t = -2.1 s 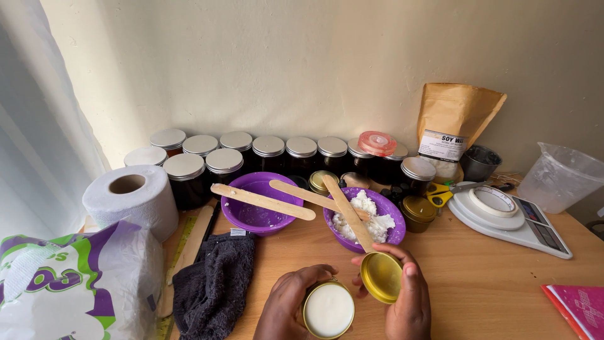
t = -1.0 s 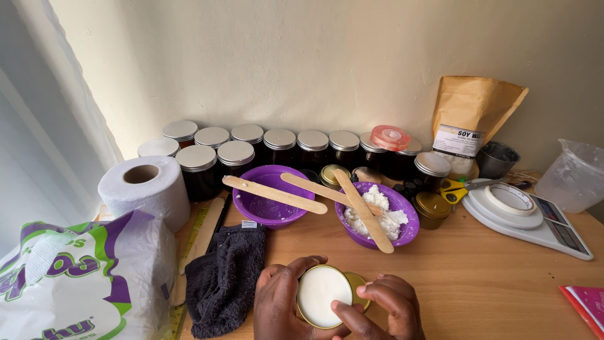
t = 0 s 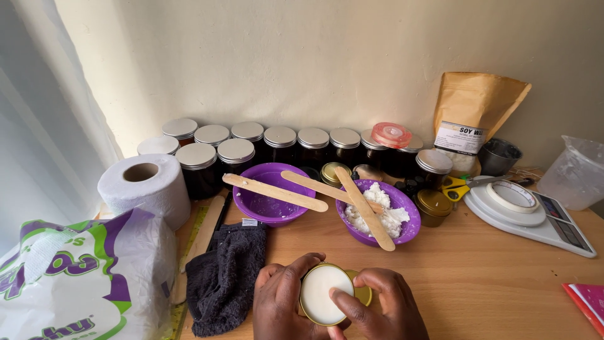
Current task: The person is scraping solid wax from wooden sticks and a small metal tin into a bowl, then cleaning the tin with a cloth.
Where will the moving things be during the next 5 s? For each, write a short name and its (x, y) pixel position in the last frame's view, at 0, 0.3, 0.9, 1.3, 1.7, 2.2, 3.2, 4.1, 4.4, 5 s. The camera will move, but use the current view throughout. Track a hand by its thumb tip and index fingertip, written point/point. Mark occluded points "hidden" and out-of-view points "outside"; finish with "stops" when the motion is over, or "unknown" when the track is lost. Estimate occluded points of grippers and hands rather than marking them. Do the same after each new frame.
small gold tin of white wax: (327, 295) (323, 294) (324, 298) (323, 290) (321, 286) (319, 285) (318, 286) (319, 284) stops
left hand: (349, 309)/(318, 260) (356, 306)/(314, 259) (365, 322)/(322, 262) (368, 320)/(318, 262) (360, 331)/(317, 265) (359, 326)/(318, 265) (358, 325)/(326, 275) (359, 320)/(329, 275) (358, 319)/(326, 276) (358, 310)/(321, 281)
right hand: (335, 321)/(334, 291) (332, 325)/(365, 304) (338, 326)/(370, 300) (362, 308)/(351, 275) (351, 300)/(349, 273) (351, 296)/(346, 273) (350, 295)/(342, 273) (349, 291)/(342, 272) (352, 282)/(342, 269) (342, 297)/(356, 298)

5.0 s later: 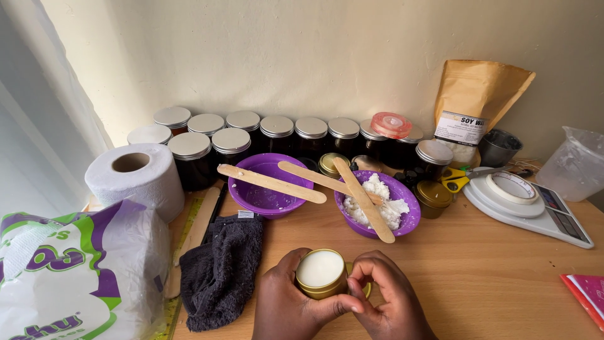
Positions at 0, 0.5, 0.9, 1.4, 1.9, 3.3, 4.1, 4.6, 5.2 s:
small gold tin of white wax: (321, 273) (335, 286) (349, 326) (319, 274) (339, 283) stops
strip of clear tape: hidden (369, 266) (382, 267) (380, 259) (354, 280) (347, 271) hidden hidden (350, 284)
left hand: (360, 304)/(321, 273) (367, 311)/(344, 284) outside/(382, 283) (344, 288)/(316, 253) (355, 287)/(352, 277) (366, 297)/(354, 273) (346, 284)/(343, 294) (354, 284)/(342, 301) (359, 292)/(361, 295)
right hand: (343, 290)/(357, 291) (373, 262)/(373, 266) (397, 246)/(398, 248) (389, 251)/(396, 250) (357, 273)/(357, 271) (354, 282)/(348, 272) (341, 299)/(346, 273) (346, 300)/(349, 276) (360, 286)/(349, 279)

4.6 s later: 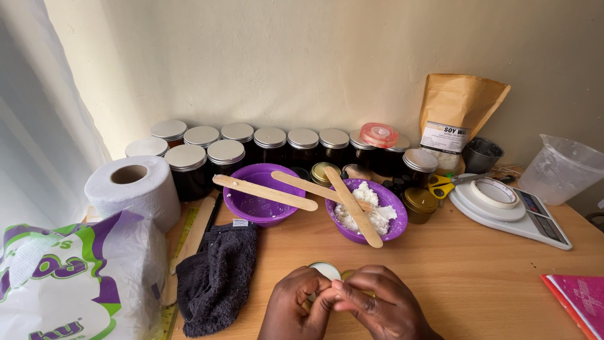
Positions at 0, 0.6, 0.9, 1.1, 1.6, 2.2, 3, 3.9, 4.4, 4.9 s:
strip of clear tape: hidden (339, 286) (308, 264) (304, 263) hidden hidden hidden (337, 289) (295, 253) hidden
purple bowl of wax flakes: (367, 212) (367, 212) (367, 212) (368, 211) (390, 232) (494, 221) (482, 227) stops
wooden stick: (353, 207) (353, 207) (353, 207) (355, 206) (378, 226) (482, 211) (474, 219) stops
wooden stick: (319, 190) (319, 190) (319, 190) (322, 190) (340, 216) (437, 188) (429, 194) stops
left hand: (341, 286)/(332, 303) (347, 294)/(350, 297) (310, 265)/(315, 279) (304, 264)/(313, 275) (307, 266)/(315, 269) (316, 268)/(317, 265) (308, 264)/(308, 269) (344, 294)/(346, 293) (291, 258)/(291, 256) (192, 224)/(198, 221)
right hand: (336, 302)/(337, 279) (348, 288)/(338, 282) (414, 229)/(410, 230) (400, 225)/(392, 233) (426, 235)/(424, 240) (536, 236)/(536, 245) (538, 215)/(536, 231) (346, 289)/(338, 289) (346, 285)/(341, 264) (363, 269)/(350, 254)

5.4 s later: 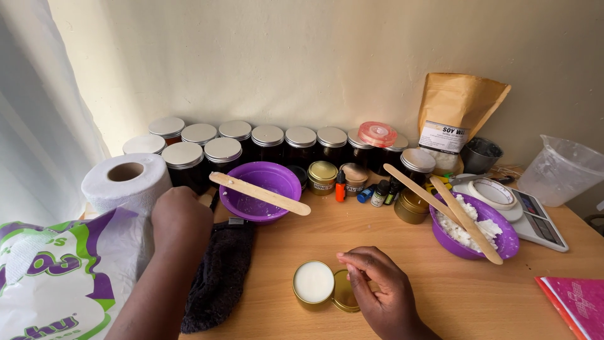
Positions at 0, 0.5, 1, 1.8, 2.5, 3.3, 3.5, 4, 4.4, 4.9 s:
gold tin lid: (346, 291) (346, 291) (346, 291) (346, 291) (346, 291) (346, 291) (346, 291) (346, 291) (346, 291) (388, 268)
empty purple bowl: (260, 192) (260, 192) (260, 190) (276, 193) (270, 170) (268, 189) (266, 193) (319, 207) (328, 207) (328, 207)
wooden stick with wax bits: (260, 193) (260, 193) (260, 191) (274, 198) (268, 175) (267, 191) (264, 198) (321, 211) (331, 213) (331, 213)
left hand: (194, 210)/(195, 216) (181, 214)/(190, 208) (231, 197)/(224, 207) (245, 198)/(229, 208) (238, 176)/(228, 174) (238, 196)/(225, 196) (229, 194)/(225, 193) (290, 216)/(268, 204) (297, 214)/(275, 211) (334, 312)/(307, 250)
right hand: (352, 267)/(338, 256) (352, 268)/(337, 258) (351, 260)/(338, 251) (313, 204)/(309, 192) (337, 179)/(311, 192) (348, 193)/(331, 202) (328, 192)/(315, 199) (365, 217)/(358, 203) (378, 242)/(369, 245) (383, 286)/(379, 248)

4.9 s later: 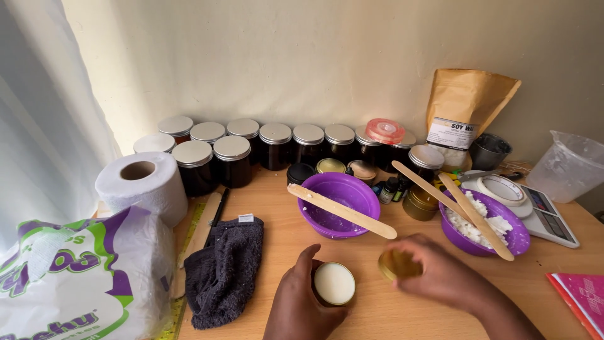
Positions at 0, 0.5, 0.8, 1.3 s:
gold tin lid: (399, 264) (387, 214) stops
wooden stick with wax bits: (342, 211) (342, 211) (347, 207) (401, 200)
left hand: (347, 308)/(318, 248) (345, 310)/(325, 243) (350, 309)/(325, 238) (353, 310)/(332, 243)
right hand: (394, 283)/(389, 245) (404, 225)/(390, 227) (395, 228)/(387, 226) (451, 222)/(439, 212)

